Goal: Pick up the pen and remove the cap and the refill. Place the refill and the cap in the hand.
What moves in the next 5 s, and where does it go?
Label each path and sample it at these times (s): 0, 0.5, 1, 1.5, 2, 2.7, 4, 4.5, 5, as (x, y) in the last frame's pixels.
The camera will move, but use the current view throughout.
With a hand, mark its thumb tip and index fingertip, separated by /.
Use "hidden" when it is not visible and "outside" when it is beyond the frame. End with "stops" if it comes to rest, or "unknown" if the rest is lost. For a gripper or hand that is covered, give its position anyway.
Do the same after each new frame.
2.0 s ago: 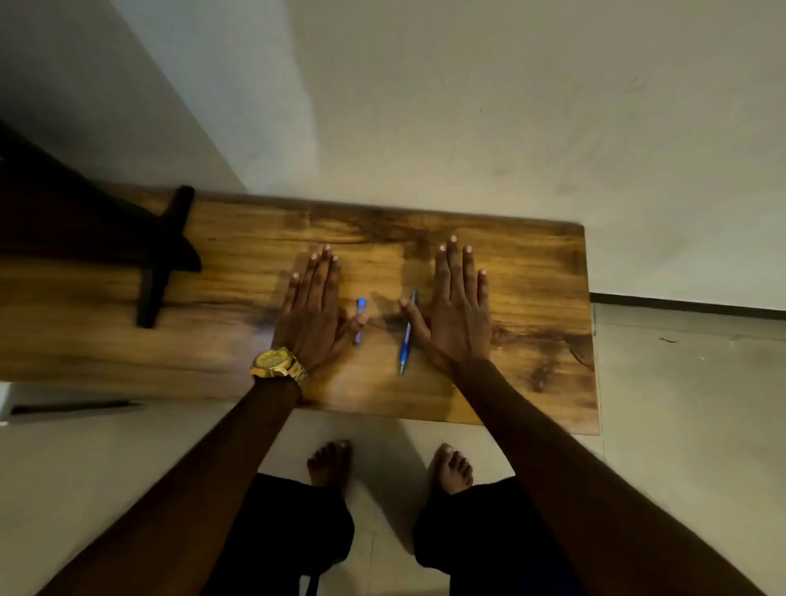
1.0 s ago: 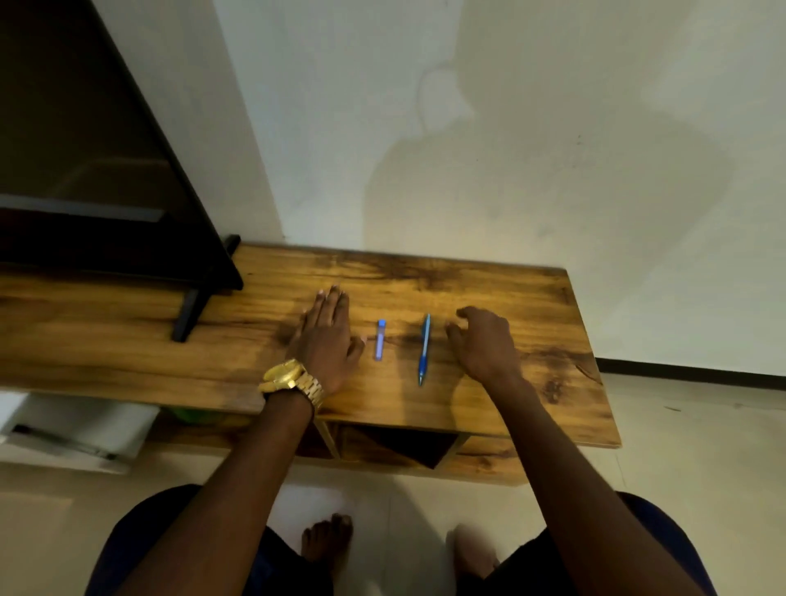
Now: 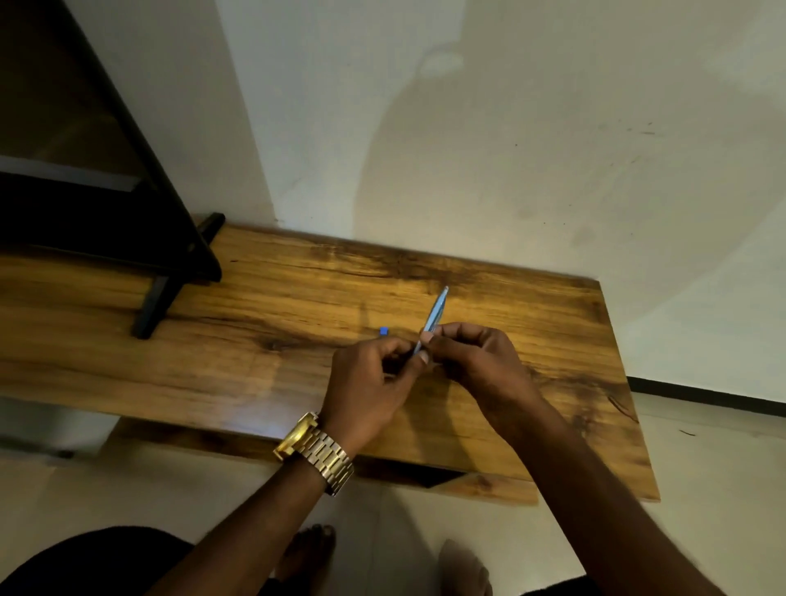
blue mechanical pencil: (427, 332) (424, 355) (419, 349) (421, 352) (429, 353) (427, 358) (443, 380) stops
translucent purple lead tube: (384, 346) (384, 346) (384, 346) (384, 346) (384, 346) (384, 346) (384, 346) (382, 350) (399, 337)
small blue tube cap: (383, 332) (383, 332) (383, 332) (383, 332) (383, 332) (383, 332) (383, 332) (383, 332) (407, 324)
clear pencil end cap: (445, 290) (455, 311) (459, 320) (462, 328) (465, 336) stops
tiny white pencil eraser: hidden hidden (446, 305) (441, 307) (455, 309) (491, 310) (483, 342) stops
left hand: (421, 351)/(425, 350) (428, 363)/(430, 357) (423, 359)/(423, 350) (425, 364)/(420, 351) (429, 367)/(421, 357) (431, 370)/(423, 365) (456, 386)/(432, 386) (388, 343)/(373, 338) (402, 340)/(394, 338)
right hand: (423, 341)/(423, 344) (457, 310)/(452, 315) (469, 343)/(475, 346) (464, 343)/(477, 344) (473, 301)/(464, 307) (491, 312)/(495, 318) (537, 292)/(531, 307) (547, 285)/(538, 299) (556, 286)/(545, 296)

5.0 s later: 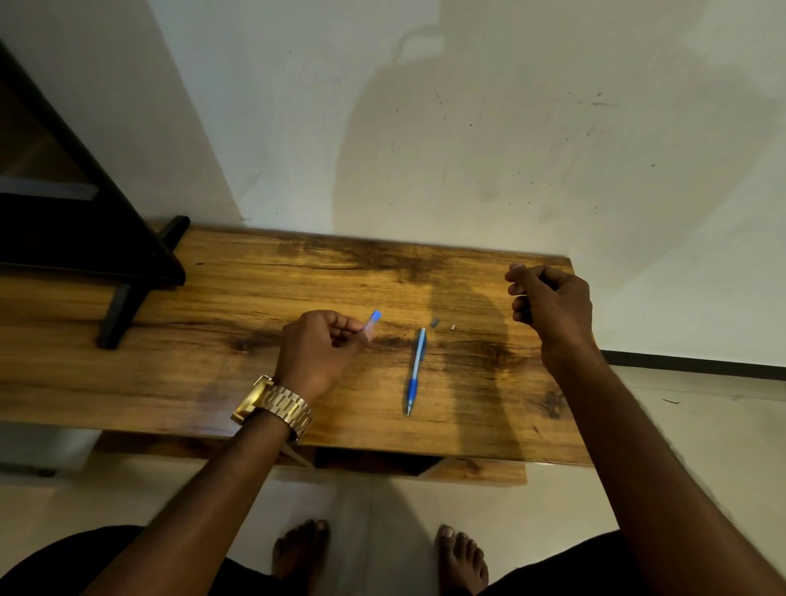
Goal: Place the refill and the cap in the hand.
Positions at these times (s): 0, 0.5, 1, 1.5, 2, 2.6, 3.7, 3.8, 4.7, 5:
translucent purple lead tube: (367, 329) (407, 316) (388, 313) (386, 307) (424, 312) (486, 325) (468, 319) (455, 307) (352, 326) hidden
small blue tube cap: (376, 316) (415, 304) (436, 333) (452, 355) hidden hidden hidden hidden (452, 354) (452, 354)
left hand: (371, 332)/(362, 331) (402, 333)/(398, 322) (387, 324)/(380, 316) (384, 320)/(377, 313) (411, 323)/(410, 316) (483, 314)/(476, 311) (470, 296)/(472, 284) (464, 293)/(465, 282) (350, 326)/(340, 324) (401, 310)/(403, 300)
right hand: (519, 266)/(508, 276) (424, 299)/(419, 304) (461, 310)/(461, 313) (458, 350)/(463, 351) (514, 276)/(447, 258) (524, 283)/(468, 253) (512, 284)/(459, 265) (517, 285)/(466, 265) (569, 268)/(496, 250) (559, 271)/(477, 255)

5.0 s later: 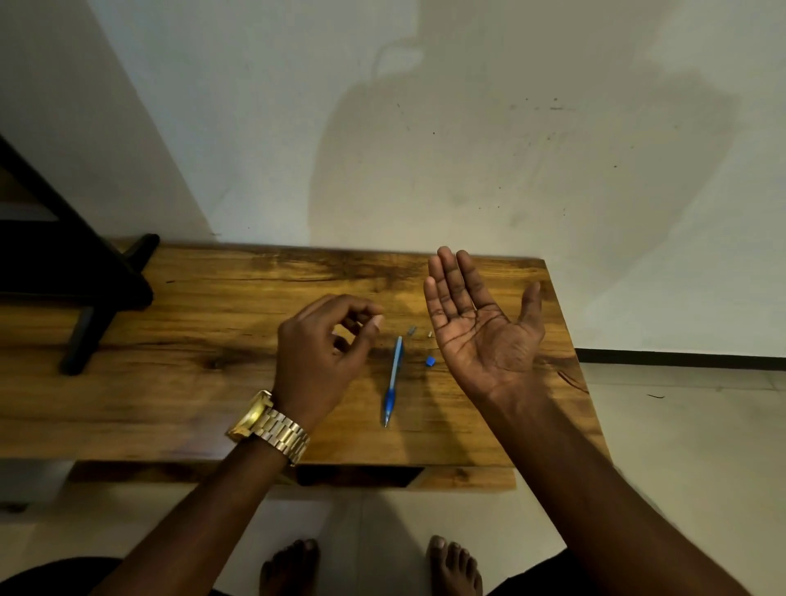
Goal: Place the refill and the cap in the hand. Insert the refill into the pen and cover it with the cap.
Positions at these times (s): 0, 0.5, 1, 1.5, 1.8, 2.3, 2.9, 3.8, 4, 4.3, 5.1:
blue mechanical pencil: (393, 381) (393, 381) (393, 381) (393, 381) (393, 381) (389, 370) (368, 328) (379, 329) (383, 332) (393, 337) (361, 316)
thin pencil lead refill: (459, 334) (418, 335) (409, 322) (401, 310) (401, 315) (413, 306) (430, 294) (428, 295) hidden hidden hidden
left hand: (372, 320)/(373, 310) (399, 337)/(394, 320) (400, 344)/(392, 332) (389, 325)/(384, 323) (393, 326)/(384, 321) (393, 376)/(374, 372) (371, 336)/(368, 321) (376, 337)/(375, 322) (382, 340)/(380, 324) (391, 346)/(389, 330) (360, 324)/(355, 312)
right hand: (528, 274)/(448, 261) (487, 277)/(406, 279) (477, 274)/(395, 283) (420, 300)/(412, 305) (413, 306)/(411, 309) (480, 276)/(470, 267) (456, 283)/(443, 280) (449, 286)/(438, 288) (441, 293)/(431, 290) (438, 295)/(420, 293) (434, 331)/(431, 328)

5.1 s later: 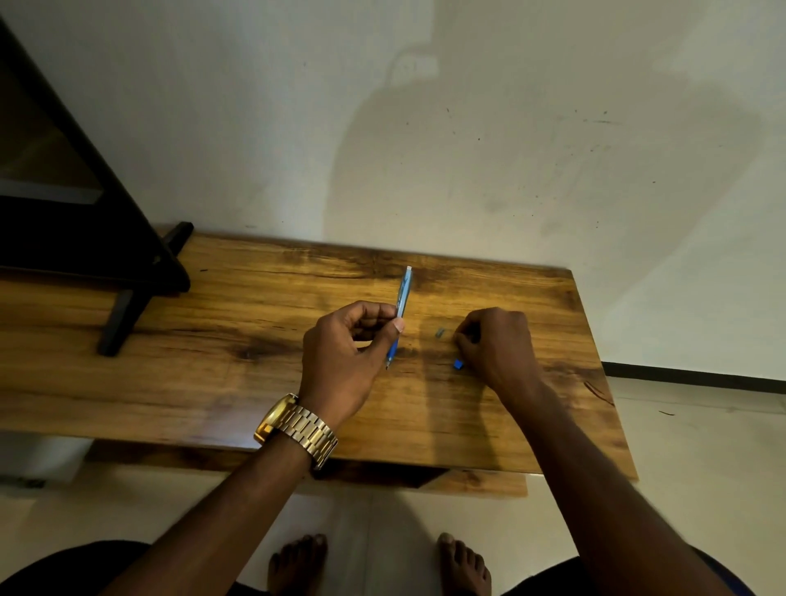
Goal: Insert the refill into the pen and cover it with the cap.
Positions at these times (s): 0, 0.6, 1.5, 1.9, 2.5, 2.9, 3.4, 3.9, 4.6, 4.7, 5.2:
blue mechanical pencil: (399, 316) (418, 329) (417, 341) (416, 346) (392, 311) (389, 310) (401, 318) (417, 328) (417, 340) (418, 341) (411, 339)
clear pencil end cap: (440, 333) (440, 333) (440, 333) (440, 333) (440, 333) (437, 319) (434, 302) (441, 287) (446, 307) (447, 306) (421, 292)
tiny white pencil eraser: hidden (449, 281) (450, 309) (448, 314) (404, 264) (396, 261) (412, 270) hidden hidden hidden hidden
left hand: (398, 324)/(394, 311) (413, 339)/(412, 325) (413, 347)/(412, 335) (413, 352)/(411, 339) (389, 320)/(388, 310) (385, 319)/(384, 308) (397, 327)/(396, 316) (410, 340)/(411, 327) (412, 346)/(412, 336) (412, 346)/(413, 336) (409, 346)/(404, 335)
right hand: (461, 334)/(459, 332) (456, 282)/(448, 284) (460, 307)/(456, 306) (456, 314)/(452, 313) (451, 326)/(448, 313) (442, 329)/(443, 327) (439, 303)/(445, 302) (449, 291)/(452, 287) (456, 309)/(456, 302) (455, 310)/(455, 304) (468, 293)/(466, 282)

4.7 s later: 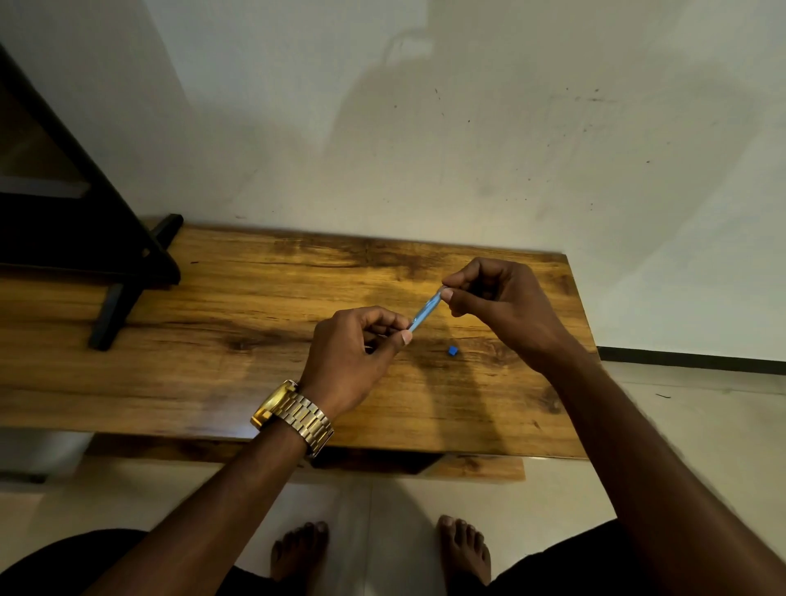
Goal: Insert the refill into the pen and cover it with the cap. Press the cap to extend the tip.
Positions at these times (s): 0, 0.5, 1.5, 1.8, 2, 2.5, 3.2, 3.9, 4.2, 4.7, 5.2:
blue mechanical pencil: (411, 328) (405, 326) (396, 346) (396, 346) (396, 346) (396, 346) (396, 346) (396, 346) (397, 347) (406, 350) (445, 299)
translucent purple lead tube: hidden hidden (348, 326) (345, 329) (349, 330) (388, 300) (404, 310) (361, 319) (346, 331) (353, 336) (353, 336)
small blue tube cap: (453, 350) (453, 350) (452, 350) hidden hidden hidden (420, 295) (368, 304) (348, 314) (355, 313) (355, 313)
clear pencil end cap: (441, 292) (414, 279) (393, 305) (393, 305) (393, 305) (393, 305) (393, 305) (393, 305) (399, 306) (403, 310) (448, 253)
left hand: (405, 333)/(406, 323) (402, 333)/(398, 322) (351, 323)/(337, 316) (346, 331)/(337, 325) (338, 333)/(334, 328) (378, 321)/(374, 309) (390, 330)/(385, 318) (357, 336)/(348, 331) (354, 342)/(339, 346) (346, 327)/(329, 327) (368, 373)/(305, 290)
right hand: (448, 296)/(448, 289) (461, 278)/(459, 268) (459, 336)/(459, 334) (454, 346)/(455, 343) (452, 350)/(453, 347) (458, 283)/(457, 279) (429, 299)/(427, 290) (408, 311)/(403, 301) (388, 336)/(385, 323) (401, 343)/(416, 314) (438, 284)/(425, 301)

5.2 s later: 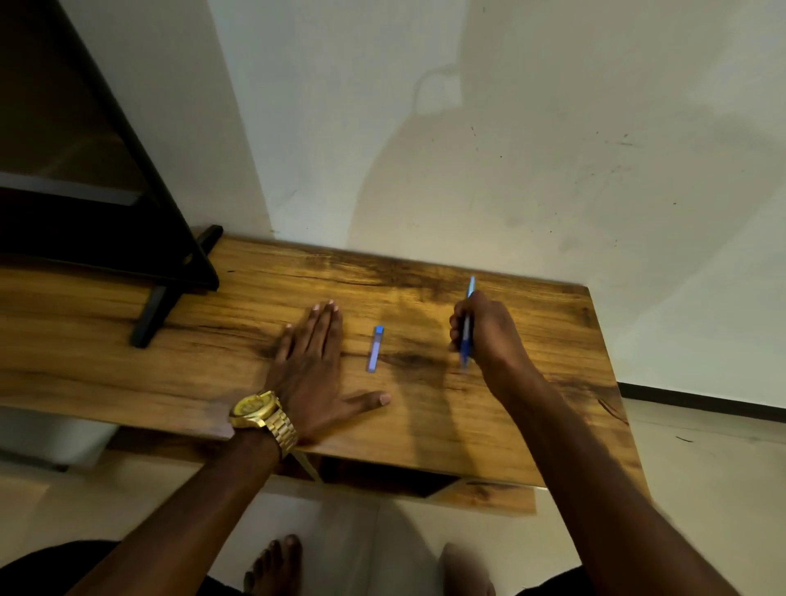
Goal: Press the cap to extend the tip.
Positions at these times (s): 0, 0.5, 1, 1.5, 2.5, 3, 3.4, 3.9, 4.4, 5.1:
blue mechanical pencil: (468, 323) (478, 300) (484, 320) (487, 324) (476, 321) (477, 314) (483, 313) (491, 306) (511, 322) (497, 324)
clear pencil end cap: (473, 279) (519, 241) (526, 274) (518, 269) hidden hidden (496, 249) (516, 245) (566, 293) (547, 280)
right hand: (463, 308)/(450, 324) (535, 236)/(499, 306) (523, 252)/(508, 319) (513, 254)/(507, 316) (502, 246)/(482, 299) (501, 253)/(475, 251) (497, 259)/(491, 247) (515, 258)/(497, 238) (571, 268)/(534, 332) (546, 257)/(519, 327)

